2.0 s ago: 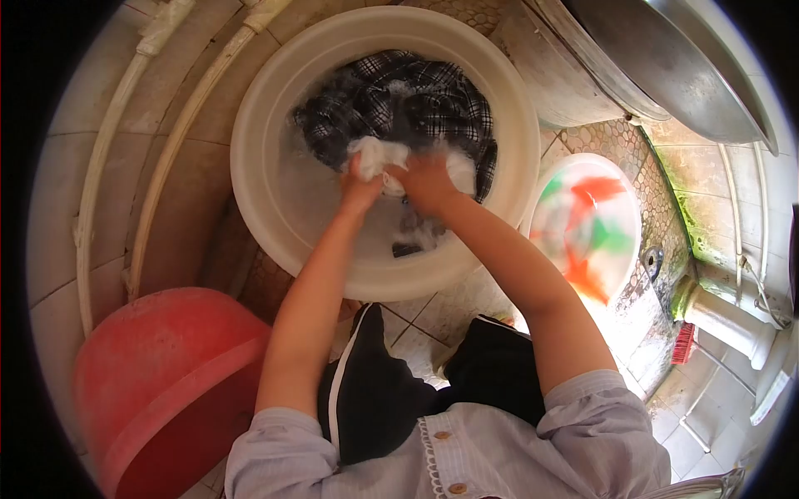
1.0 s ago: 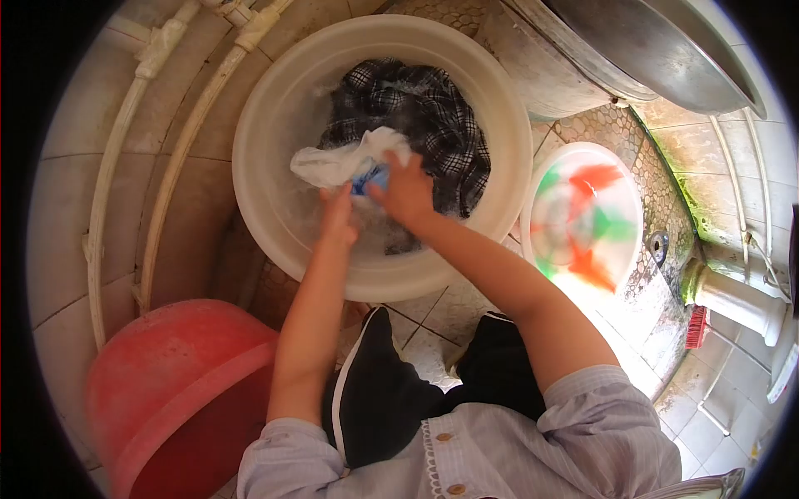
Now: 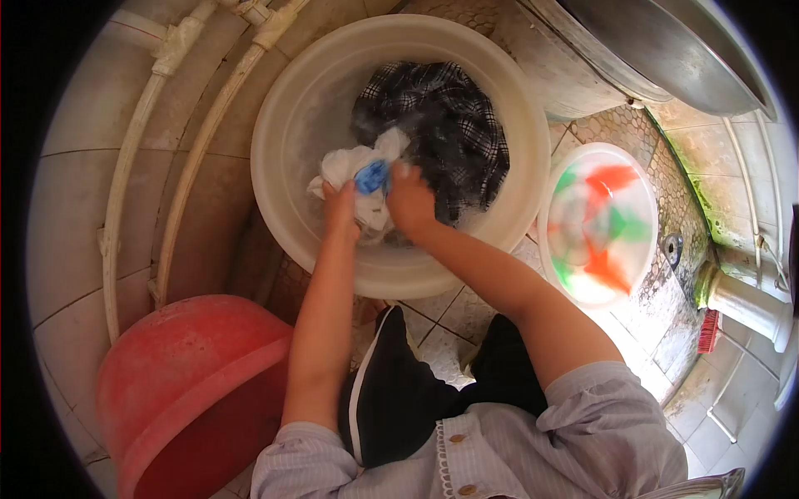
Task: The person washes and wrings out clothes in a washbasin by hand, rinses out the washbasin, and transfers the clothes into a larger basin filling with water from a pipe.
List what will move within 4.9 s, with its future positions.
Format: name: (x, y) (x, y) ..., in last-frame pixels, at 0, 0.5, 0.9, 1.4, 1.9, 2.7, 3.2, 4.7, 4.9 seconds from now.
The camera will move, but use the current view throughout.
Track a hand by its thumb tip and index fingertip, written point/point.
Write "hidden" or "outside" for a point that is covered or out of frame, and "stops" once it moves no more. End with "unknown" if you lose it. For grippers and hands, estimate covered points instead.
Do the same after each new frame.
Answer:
white garment with blue print: (362, 182) (363, 180) (378, 173) (366, 185) (341, 159) (413, 125) (365, 120) (464, 186) (475, 202)
left hand: (350, 176)/(340, 169) (347, 176)/(367, 169) (353, 165)/(355, 158) (357, 202)/(366, 211) (281, 143)/(335, 95) (423, 127)/(439, 111) (399, 98)/(398, 93) (467, 155)/(495, 179) (482, 160)/(503, 177)
right hand: (395, 188)/(400, 170) (363, 180)/(372, 176) (390, 151)/(399, 152) (396, 190)/(390, 169) (401, 210)/(376, 190) (446, 194)/(416, 177) (414, 155)/(437, 108) (508, 95)/(463, 84) (487, 97)/(461, 85)

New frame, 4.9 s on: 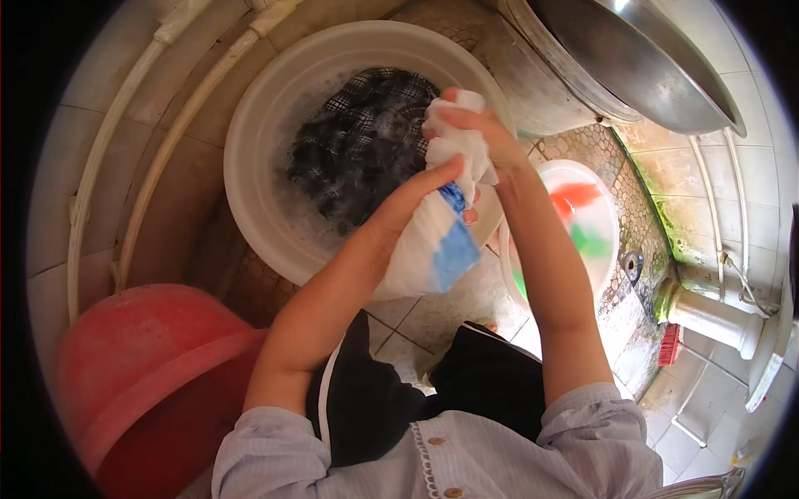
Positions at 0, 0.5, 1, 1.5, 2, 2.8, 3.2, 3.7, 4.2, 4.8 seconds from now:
white garment with blue print: (444, 200) (534, 239) (572, 235) stops
black plaid garment: (362, 143) (362, 143) (362, 143) (394, 142) (390, 150) (394, 129) (343, 36) (403, 138) (406, 151) (456, 80)
left hand: (456, 158)/(474, 177) (530, 209)/(518, 193) (335, 135)/(314, 120) (355, 194)/(349, 172) (344, 149)/(324, 139) (383, 77)/(383, 71) outside (366, 172)/(358, 133) (356, 199)/(355, 165) (347, 74)/(378, 60)
right hand: (466, 101)/(441, 89) (507, 156)/(505, 145) (526, 149)/(530, 150) (397, 201)/(396, 179) (405, 161)/(408, 135) (443, 132)/(438, 75) (413, 93)/(395, 83) (444, 145)/(440, 125) (442, 143)/(441, 128) (554, 58)/(490, 2)

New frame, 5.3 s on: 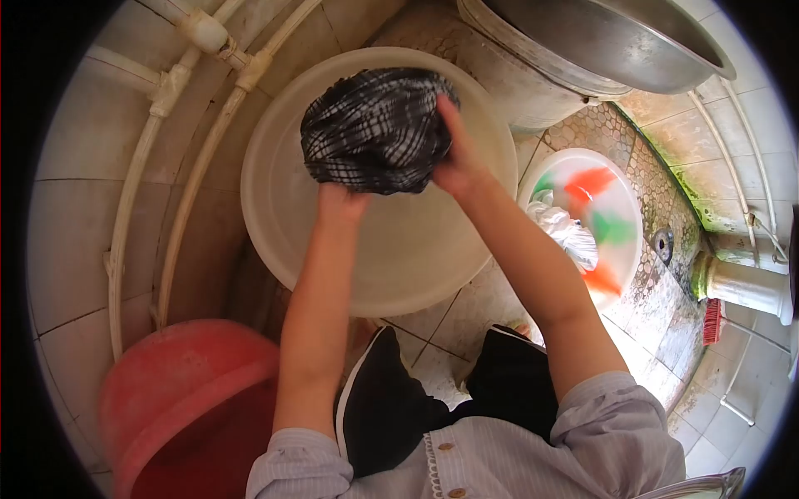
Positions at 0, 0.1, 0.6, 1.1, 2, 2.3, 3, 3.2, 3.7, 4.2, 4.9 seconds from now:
black plaid garment: (377, 131) (395, 119) (389, 138) (438, 178) (596, 219) stops
large white plastic basin: (380, 183) (380, 183) (380, 183) (380, 183) (380, 183) (380, 183) (392, 200) (396, 199) (399, 188) (398, 184) (398, 172)
left hand: (330, 143)/(349, 128) (335, 152)/(342, 142) (345, 123)/(380, 110) (433, 200)/(450, 162) (469, 204)/(471, 171) (327, 240)/(301, 211) (265, 286)/(275, 275) (273, 285)/(282, 274) (270, 253)/(277, 242) (261, 233)/(271, 221) (242, 208)/(260, 192)
right hand: (440, 94)/(408, 96) (449, 78)/(421, 77) (411, 132)/(409, 118) (419, 150)/(395, 159) (611, 205)/(618, 199) (529, 185)/(518, 196) (534, 200)/(517, 218) (541, 195)/(524, 212) (552, 169)/(534, 179) (550, 161)/(532, 170) (549, 147)/(533, 152)

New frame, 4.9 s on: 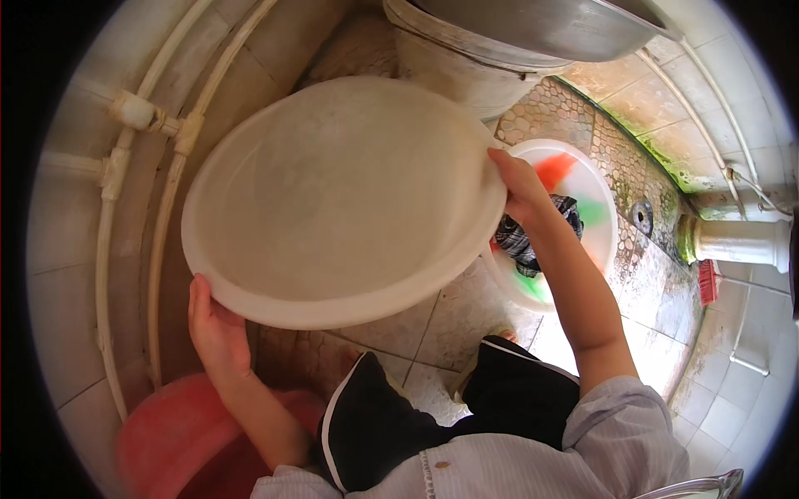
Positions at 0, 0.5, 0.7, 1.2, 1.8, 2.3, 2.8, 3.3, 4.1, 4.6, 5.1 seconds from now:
large white plastic basin: (345, 203) (352, 195) (351, 195) (361, 213) (367, 222) (365, 217) (362, 209) (360, 196) (364, 188) (371, 191) (379, 191)
left hand: (195, 278)/(209, 257) (189, 265)/(205, 247) (186, 261)/(203, 244) (181, 263)/(197, 243) (181, 262)/(198, 244) (176, 256)/(195, 239) (172, 255)/(189, 237) (182, 246)/(196, 224) (182, 233)/(199, 210) (186, 233)/(202, 214) (193, 211)/(212, 192)
right hand: (490, 150)/(476, 157) (490, 141)/(475, 147) (489, 139)/(475, 145) (487, 140)/(474, 143) (488, 139)/(472, 140) (486, 135)/(471, 137) (485, 138)/(472, 140) (488, 131)/(476, 133) (485, 114)/(474, 116) (483, 111)/(471, 114) (495, 114)/(495, 121)

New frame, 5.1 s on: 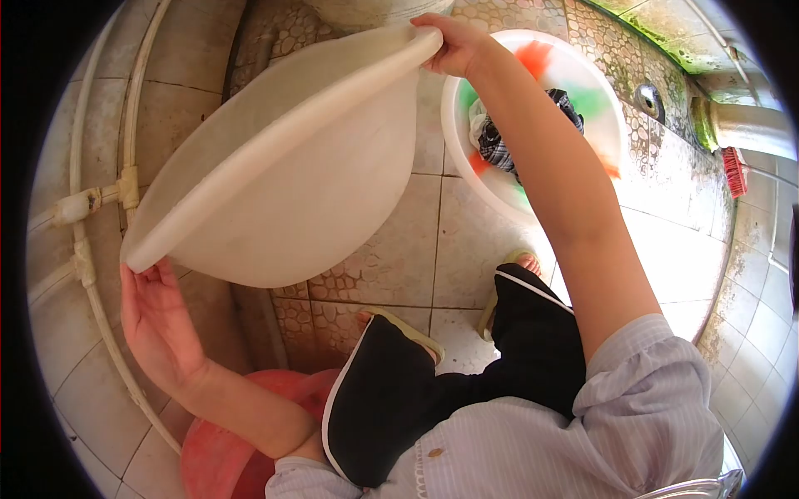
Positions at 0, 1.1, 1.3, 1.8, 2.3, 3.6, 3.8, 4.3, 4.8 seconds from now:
large white plastic basin: (287, 160) (301, 170) (304, 169) (307, 168) (307, 147) (326, 185) (331, 178) (293, 189) (278, 148)
left hand: (123, 276)/(129, 251) (123, 273)/(132, 252) (123, 274)/(132, 253) (123, 275)/(133, 253) (115, 226)/(128, 199) (286, 333)/(294, 318) (265, 321)/(270, 303) (199, 330)/(197, 305) (94, 202)/(112, 190)
right hand: (414, 19)/(417, 26) (411, 19)/(414, 27) (411, 22)/(416, 30) (413, 20)/(417, 28) (440, 34)/(441, 39) (412, 81)/(397, 71) (450, 83)/(434, 75) (434, 99)/(429, 95) (435, 107)/(423, 108)

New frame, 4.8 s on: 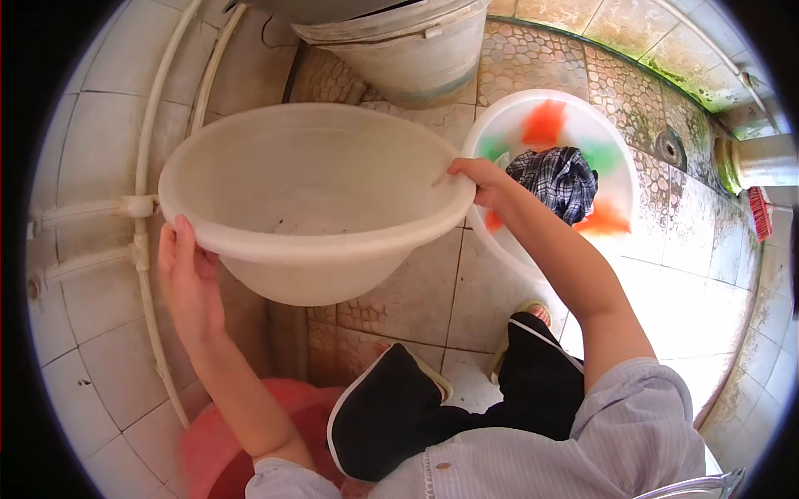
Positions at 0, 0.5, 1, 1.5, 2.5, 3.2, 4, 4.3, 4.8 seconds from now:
white garment with blue print: (502, 162) (502, 162) (502, 162) (502, 162) (502, 162) (502, 162) hidden hidden (395, 244)
black plaid garment: (557, 182) (557, 182) (557, 182) (557, 182) (557, 182) (557, 182) (604, 264) (496, 266) (335, 207)
large white plastic basin: (316, 200) (296, 165) (280, 171) (335, 216) (356, 205) stops
small basin with orange and green pattern: (552, 185) (552, 185) (552, 185) (552, 185) (552, 185) (566, 193) (610, 224) (618, 233) (599, 178)
left hand: (178, 218)/(191, 212) (195, 53)/(203, 67) (162, 63)/(171, 77) (246, 327)/(245, 313) unknown
right hand: (449, 169)/(442, 168) (423, 172)/(427, 169) (407, 181)/(405, 176) (445, 169)/(443, 164) (592, 214)/(601, 193) (610, 284)/(613, 257) (706, 385)/(717, 317) (689, 360)/(693, 320) (650, 256)/(656, 246)

